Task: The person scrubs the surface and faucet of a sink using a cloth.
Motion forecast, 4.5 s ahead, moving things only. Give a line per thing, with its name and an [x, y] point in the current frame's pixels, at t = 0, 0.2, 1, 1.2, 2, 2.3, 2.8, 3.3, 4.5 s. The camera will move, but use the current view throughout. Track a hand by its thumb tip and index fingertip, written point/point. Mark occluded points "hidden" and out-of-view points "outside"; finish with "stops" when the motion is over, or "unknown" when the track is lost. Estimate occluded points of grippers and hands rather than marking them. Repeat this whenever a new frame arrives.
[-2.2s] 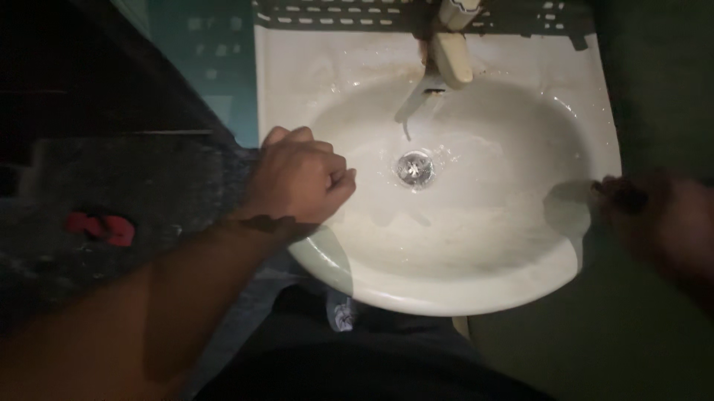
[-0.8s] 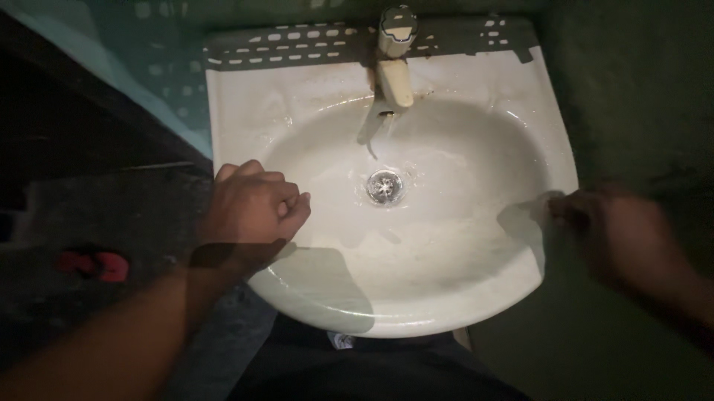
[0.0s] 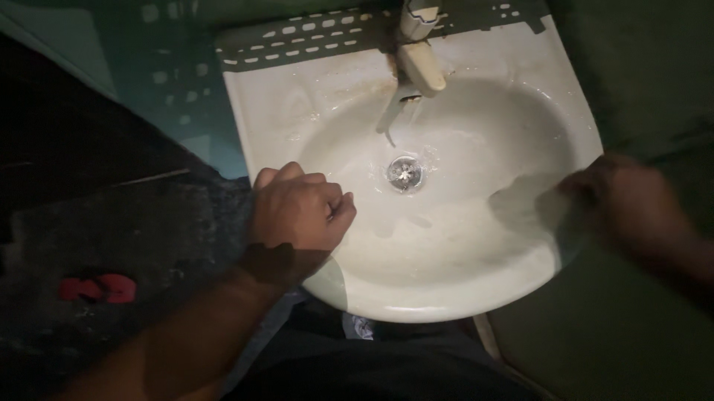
pink, yellow and green cloth: [580, 195] [561, 203] [459, 247] [453, 218] [433, 126] [457, 185] hidden hidden [471, 202]
left hand: [349, 201]/[333, 220] [346, 204]/[330, 223] [349, 210]/[332, 225] [355, 212]/[340, 219] [365, 211]/[344, 217] [364, 211]/[344, 217] [355, 214]/[337, 223] [357, 230]/[335, 229] [468, 186]/[458, 189]
right hand: [576, 205]/[567, 192] [531, 250]/[523, 240] [445, 273]/[451, 263] [436, 210]/[434, 216] [437, 121]/[421, 117] [448, 147]/[438, 161] [524, 196]/[521, 187] [461, 271]/[451, 247] [474, 193]/[469, 199]

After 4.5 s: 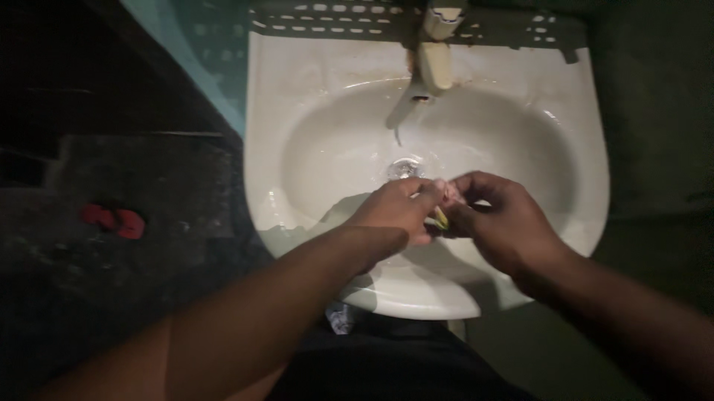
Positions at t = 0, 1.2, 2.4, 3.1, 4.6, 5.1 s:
pink, yellow and green cloth: [444, 207] [411, 172] [359, 139] [369, 152] [412, 179] [381, 172]
left hand: [443, 190]/[437, 194] [406, 209]/[399, 184] [346, 84]/[359, 106] [332, 104]/[355, 132] [357, 156]/[372, 172] [350, 117]/[407, 149]
right hand: [446, 198]/[443, 204] [435, 175]/[446, 184] [434, 139]/[419, 163] [465, 98]/[451, 131] [460, 137]/[429, 130] [390, 170]/[380, 143]

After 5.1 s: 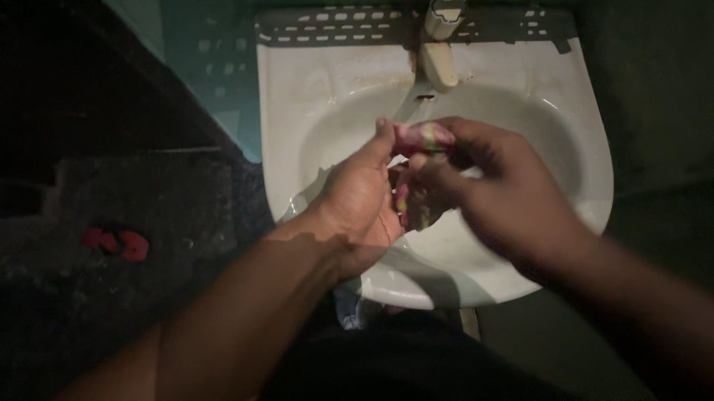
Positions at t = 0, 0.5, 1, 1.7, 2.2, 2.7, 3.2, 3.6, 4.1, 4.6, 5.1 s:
pink, yellow and green cloth: [415, 167] [415, 189] [572, 92] [561, 91] [526, 66] [504, 81] [513, 59] [505, 83] [579, 131] [573, 190] [586, 174]
left hand: [383, 115]/[439, 143] [387, 76]/[473, 173] [402, 109]/[402, 142] [361, 181]/[345, 141] [364, 192]/[347, 164] [355, 184]/[342, 170] [349, 178]/[339, 174] [351, 175]/[341, 174] [354, 184]/[338, 188] [352, 187]/[334, 193] [350, 189]/[331, 196]
right hand: [427, 164]/[411, 139] [427, 212]/[413, 164] [569, 108]/[565, 97] [568, 112]/[565, 112] [510, 75]/[508, 68] [494, 91]/[490, 78] [500, 69]/[514, 69] [500, 79]/[495, 83] [591, 141]/[573, 136] [572, 200]/[581, 195] [583, 184]/[579, 182]

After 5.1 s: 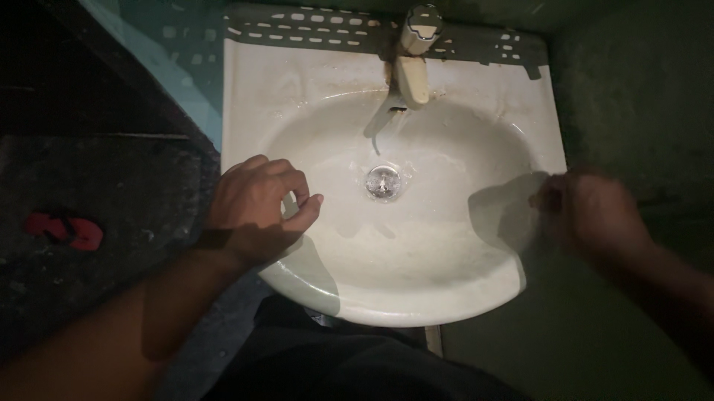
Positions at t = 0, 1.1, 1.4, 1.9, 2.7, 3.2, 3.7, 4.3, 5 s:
pink, yellow and green cloth: [548, 199] [507, 250] [425, 280] [444, 274] [356, 287] [440, 245] [508, 211] [530, 208] hidden
left hand: [315, 204]/[295, 209] [312, 199]/[294, 204] [310, 200]/[292, 206] [313, 204]/[287, 211] [302, 200]/[286, 209] [300, 201]/[284, 210] [306, 204]/[290, 213] [307, 205]/[292, 214] [312, 205]/[298, 211]
right hand: [545, 209]/[541, 206] [518, 260]/[503, 253] [428, 279]/[409, 267] [434, 280]/[438, 282] [349, 274]/[341, 293] [377, 288]/[375, 267] [479, 258]/[466, 226] [505, 242]/[497, 222] [342, 288]/[350, 291]

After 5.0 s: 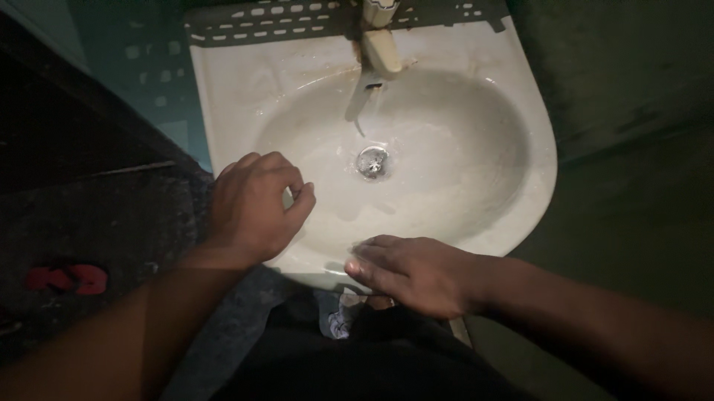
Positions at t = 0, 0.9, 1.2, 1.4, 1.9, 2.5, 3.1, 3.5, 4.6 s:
left hand: [308, 190]/[296, 198] [307, 190]/[295, 199] [306, 189]/[295, 197] [307, 189]/[295, 200] [302, 189]/[292, 198] [306, 190]/[294, 200] [300, 189]/[290, 197] [258, 174]/[252, 156] [210, 195]/[170, 145]
right hand: [351, 262]/[360, 269] [454, 235]/[461, 208] [459, 220]/[447, 209] [326, 246]/[346, 252] [499, 212]/[475, 199] [500, 219]/[467, 207] [359, 240]/[380, 252] [292, 205]/[294, 272] [279, 197]/[294, 202]

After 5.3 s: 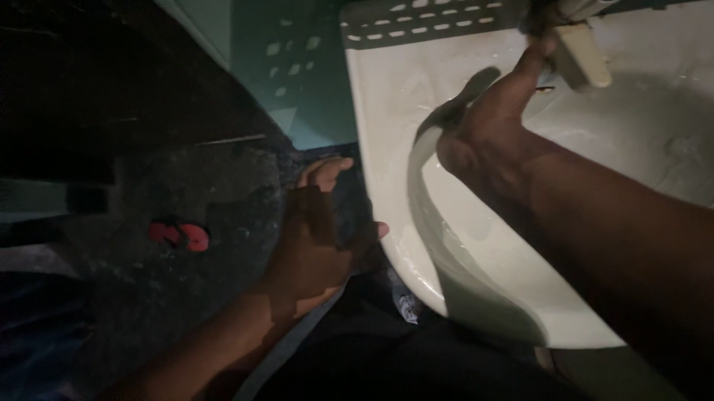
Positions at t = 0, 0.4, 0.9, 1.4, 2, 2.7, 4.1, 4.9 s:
pink, yellow and green cloth: hidden hidden [478, 254] [553, 204] [601, 223] outside [604, 142] [532, 77]
left hand: [380, 230]/[342, 161] [382, 213]/[345, 147] [428, 200]/[425, 144] [565, 212]/[542, 191] [570, 190]/[548, 193] [648, 235]/[598, 196] [570, 114]/[539, 134] [467, 58]/[455, 23]
right hand: [494, 68]/[427, 108] [422, 170]/[412, 204] [461, 267]/[458, 255] [561, 203]/[549, 176] [621, 243]/[609, 204] outside outside [601, 118]/[644, 52]

